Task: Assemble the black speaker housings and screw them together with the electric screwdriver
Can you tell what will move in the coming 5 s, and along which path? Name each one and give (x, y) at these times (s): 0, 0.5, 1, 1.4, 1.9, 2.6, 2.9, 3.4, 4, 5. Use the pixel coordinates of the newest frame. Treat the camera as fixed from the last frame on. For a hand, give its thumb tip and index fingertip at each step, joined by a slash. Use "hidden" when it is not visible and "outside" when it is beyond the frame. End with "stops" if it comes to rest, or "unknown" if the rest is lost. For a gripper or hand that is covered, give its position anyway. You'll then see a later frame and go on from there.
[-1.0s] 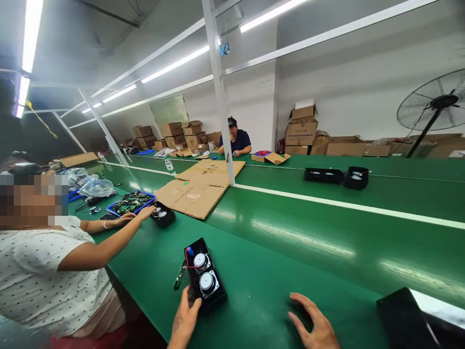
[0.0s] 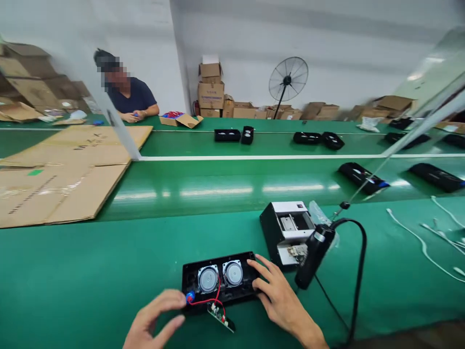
black speaker housing with two drivers: (220, 279) (228, 281) (229, 281) (228, 278) (230, 279) (230, 280) (231, 271) (226, 264) (228, 260) (228, 260)
small green circuit board: (221, 317) (231, 320) (236, 274) (242, 283) hidden hidden hidden hidden hidden hidden
left hand: (180, 320)/(181, 309) (204, 286)/(206, 291) (207, 288)/(214, 286) (205, 284)/(213, 284) (212, 297)/(220, 285) (211, 302)/(220, 295) (214, 292)/(223, 285) (218, 277)/(209, 270) stops
right hand: (268, 290)/(254, 294) (233, 348)/(232, 319) (238, 271)/(235, 268) (247, 291)/(232, 274) (227, 293)/(221, 299) (231, 310)/(221, 305) (227, 295)/(215, 289) (223, 272)/(213, 261) unknown

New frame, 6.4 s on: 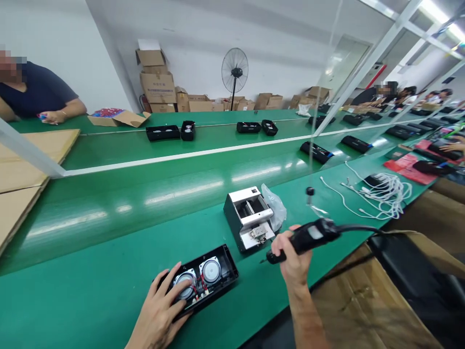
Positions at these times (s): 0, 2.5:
black electric screwdriver: (304, 239) (300, 253)
left hand: (196, 308)/(186, 310) (198, 302)/(193, 303)
right hand: (281, 234)/(288, 230) (268, 232)/(280, 227)

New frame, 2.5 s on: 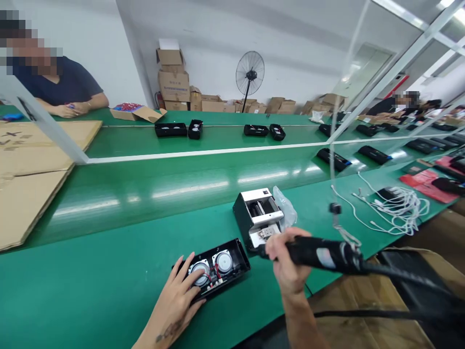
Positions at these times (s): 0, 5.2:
black speaker housing with two drivers: (213, 269) (195, 180)
black electric screwdriver: (312, 253) (283, 242)
left hand: (205, 293)/(200, 293) (144, 274)/(150, 259)

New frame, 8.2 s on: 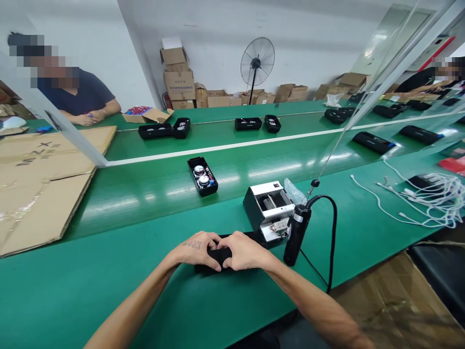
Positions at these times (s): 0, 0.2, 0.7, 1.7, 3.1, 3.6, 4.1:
black speaker housing with two drivers: (230, 252) (230, 252) (230, 254) (228, 263) (229, 254) (231, 255) (226, 259)
black electric screwdriver: (296, 235) (296, 235) (296, 235) (311, 248) hidden (238, 278) (297, 261)
left hand: (219, 273)/(206, 260) (219, 273)/(207, 259) (219, 276)/(210, 266) (226, 287)/(216, 287) (225, 273)/(224, 270) (223, 269)/(231, 261) (224, 282)/(215, 281)
right hand: (224, 268)/(216, 254) (223, 269)/(215, 256) (223, 270)/(215, 254) (289, 239)/(296, 233) unknown

